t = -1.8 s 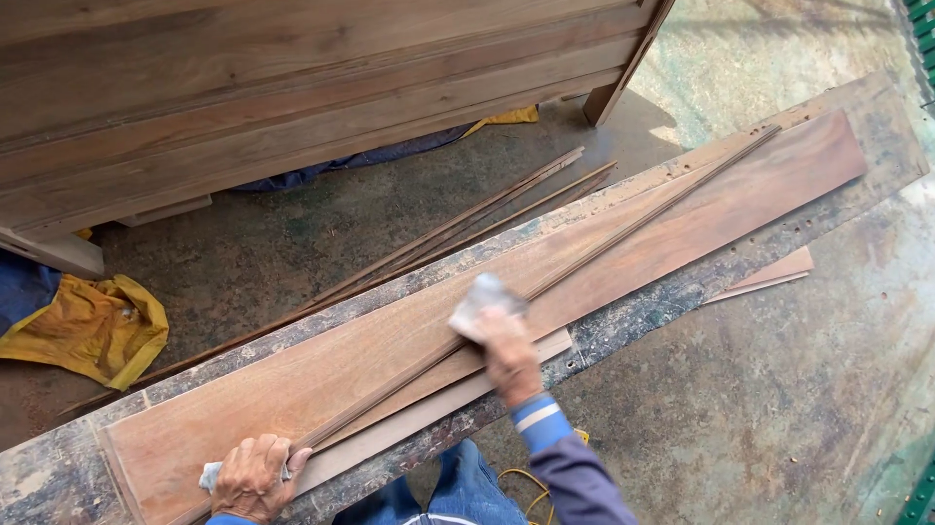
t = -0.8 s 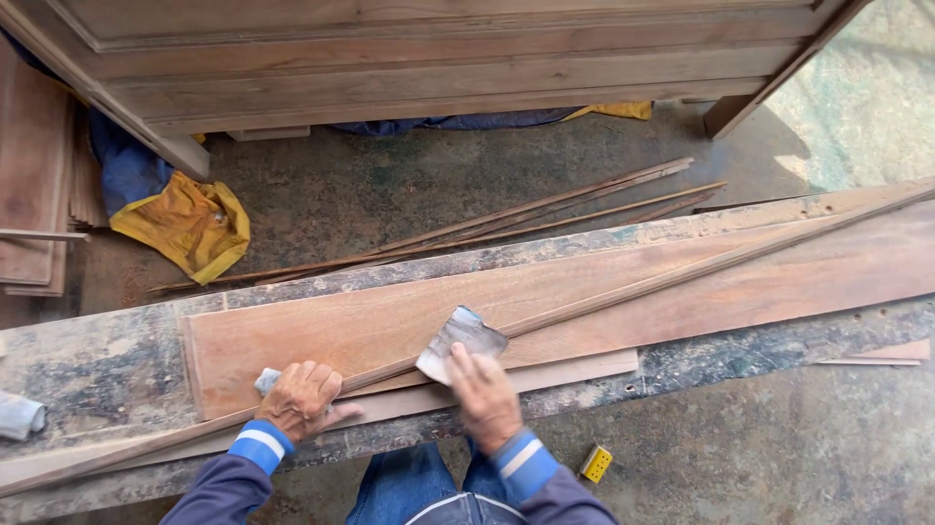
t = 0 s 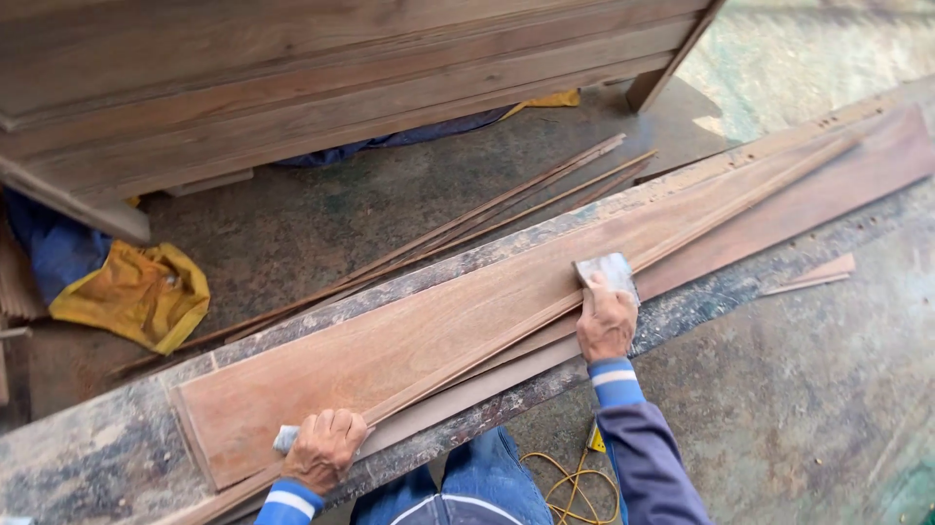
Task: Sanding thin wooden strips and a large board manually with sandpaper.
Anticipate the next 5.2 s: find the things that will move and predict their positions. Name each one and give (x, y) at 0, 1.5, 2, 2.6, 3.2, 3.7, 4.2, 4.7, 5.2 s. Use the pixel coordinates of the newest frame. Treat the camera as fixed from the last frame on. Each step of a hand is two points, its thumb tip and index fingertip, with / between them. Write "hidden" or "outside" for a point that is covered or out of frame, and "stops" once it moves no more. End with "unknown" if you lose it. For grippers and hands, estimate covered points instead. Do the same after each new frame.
bundle of thin wooden strips: (475, 362) hidden hidden (481, 360) (409, 394) (394, 399) (499, 338) (573, 296) (548, 307)
flat folded gray sandpaper: (605, 280) (606, 269) (588, 288) (551, 303) (470, 341) (444, 363) (473, 347) (537, 315) (679, 224)
right hand: (578, 295)/(575, 284) (619, 281)/(613, 266) (596, 303)/(593, 287) (566, 325)/(555, 307) (477, 361)/(471, 345) (464, 380)/(455, 362) (482, 365)/(477, 350) (530, 341)/(525, 329) (662, 243)/(662, 234)

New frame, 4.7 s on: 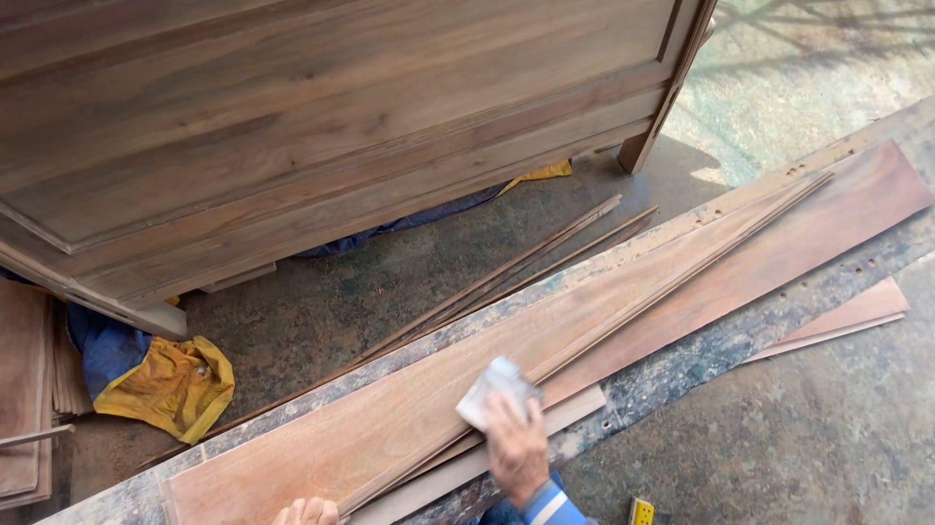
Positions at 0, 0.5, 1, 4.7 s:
bundle of thin wooden strips: (555, 367) (533, 380) (591, 340) (637, 313)
flat folded gray sandpaper: (497, 394) (639, 289) (614, 311) (671, 267)
small rolled gray sandpaper: outside outside (494, 369) (484, 384)
left hand: (344, 512)/(329, 507) (358, 519)/(334, 491) (557, 371)/(543, 365) (543, 382)/(529, 371)
right hand: (491, 421)/(485, 409) (624, 309)/(623, 301) (615, 327)/(617, 312) (676, 275)/(673, 278)

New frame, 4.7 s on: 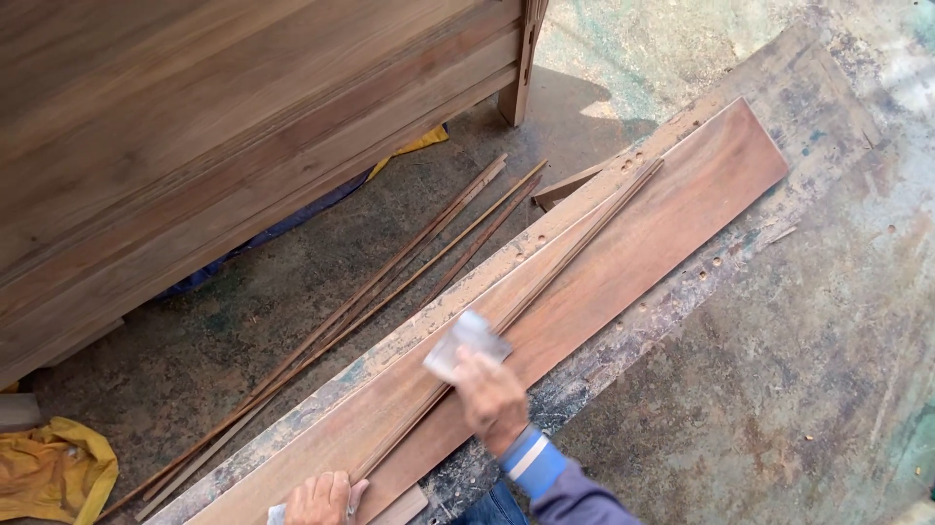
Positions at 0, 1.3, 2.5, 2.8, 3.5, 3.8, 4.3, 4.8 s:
bundle of thin wooden strips: (475, 359) outside (440, 424) (443, 420) (442, 419) (481, 376) (492, 362) (382, 486)
flat folded gray sandpaper: (466, 347) hidden (566, 303) (658, 221) (602, 275) (628, 246) (657, 226) (493, 372)
small rolled gray sandpaper: (278, 515) hidden outside stops
left hand: (363, 478)/(342, 474) (372, 412)/(366, 407) (365, 517)/(347, 510) (363, 518)/(345, 510) (366, 512)/(345, 503) (364, 507)/(347, 503) (376, 478)/(360, 472) (368, 510)/(351, 510)
right hand: (468, 361)/(471, 357) (297, 483)/(276, 487) (559, 327)/(543, 313) (639, 234)/(631, 222) (584, 290)/(573, 274) (616, 260)/(609, 245) (642, 232)/(635, 217) (523, 395)/(490, 393)

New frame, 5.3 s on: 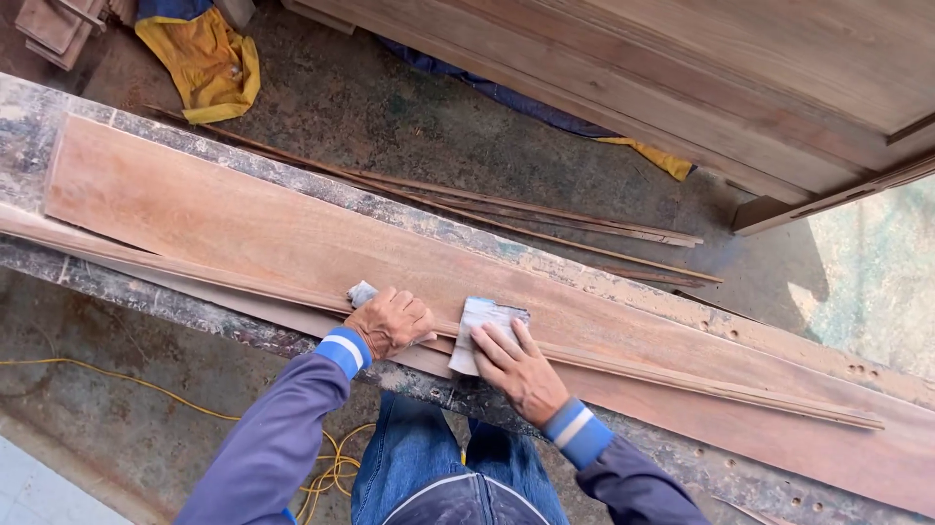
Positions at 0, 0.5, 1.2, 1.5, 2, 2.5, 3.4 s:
bundle of thin wooden strips: (431, 327) (444, 331) (478, 328) (484, 329) (469, 324) (429, 320) (219, 251)
flat folded gray sandpaper: (488, 334) (504, 339) (676, 379) (844, 424) (879, 408) (526, 318) (343, 271)
left hand: (431, 335)/(424, 316) (434, 339)/(424, 320) (425, 330)/(423, 312) (425, 328)/(421, 308) (425, 324)/(421, 304) (431, 328)/(423, 311) (166, 217)/(155, 235)
right hand: (508, 374)/(480, 349) (513, 378)/(490, 352) (673, 402)/(668, 384) (821, 434)/(814, 428) (869, 402)/(859, 402) (519, 358)/(516, 337) (347, 311)/(330, 288)

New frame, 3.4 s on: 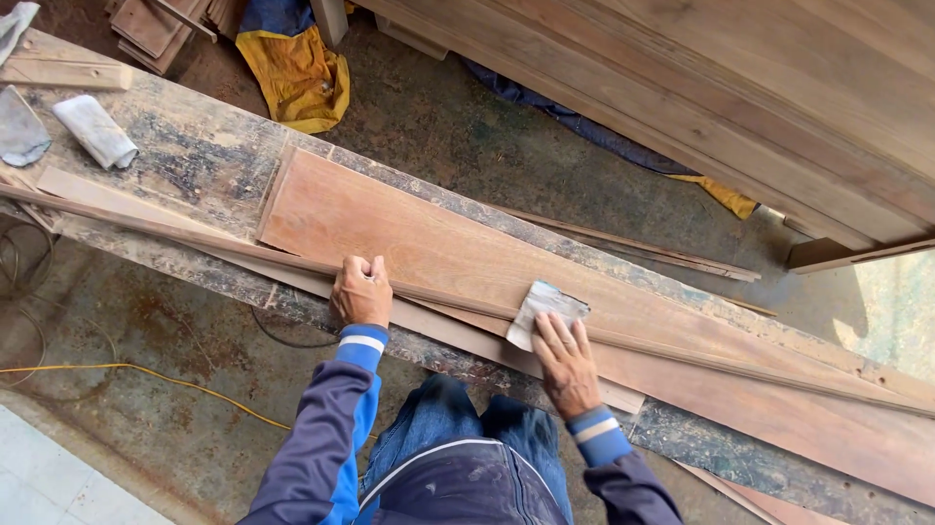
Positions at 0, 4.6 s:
bundle of thin wooden strips: (424, 292) (379, 266)
left hand: (379, 258)/(367, 274) (470, 287)/(455, 297)
right hand: (548, 354)/(535, 333) (688, 344)/(681, 328)

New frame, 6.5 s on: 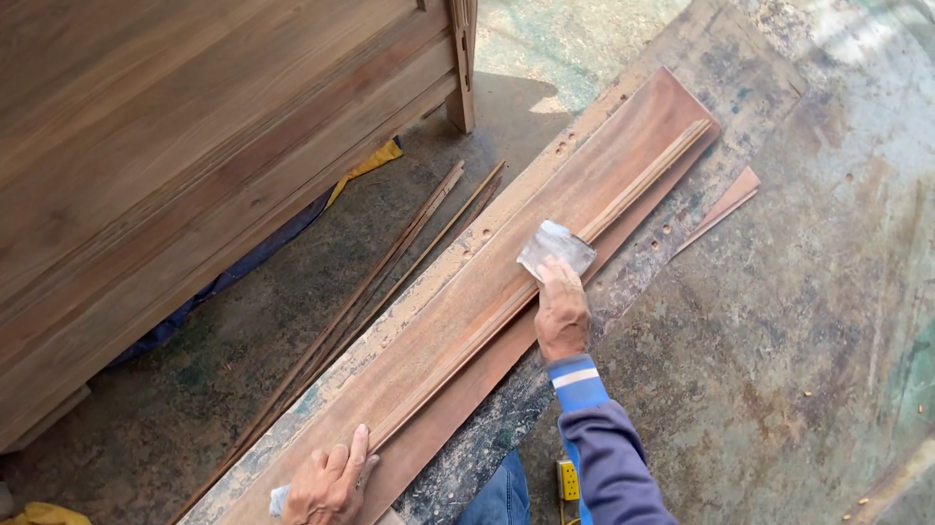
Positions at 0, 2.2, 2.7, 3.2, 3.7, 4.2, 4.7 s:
bundle of thin wooden strips: (460, 354) hidden hidden (548, 277) (438, 377) (392, 428) (375, 437)
flat folded gray sandpaper: (555, 252) (572, 249) (618, 188) (602, 216) (580, 232) (554, 263) (521, 298)
small rolled gray sandpaper: (279, 500) hidden hidden hidden (293, 487) (289, 502) (294, 496)
right hand: (531, 284)/(533, 282) (574, 254)/(569, 249) (605, 213)/(602, 199) (585, 236)/(587, 223) (555, 265)/(552, 255) (530, 290)/(530, 275) (503, 322)/(500, 310)

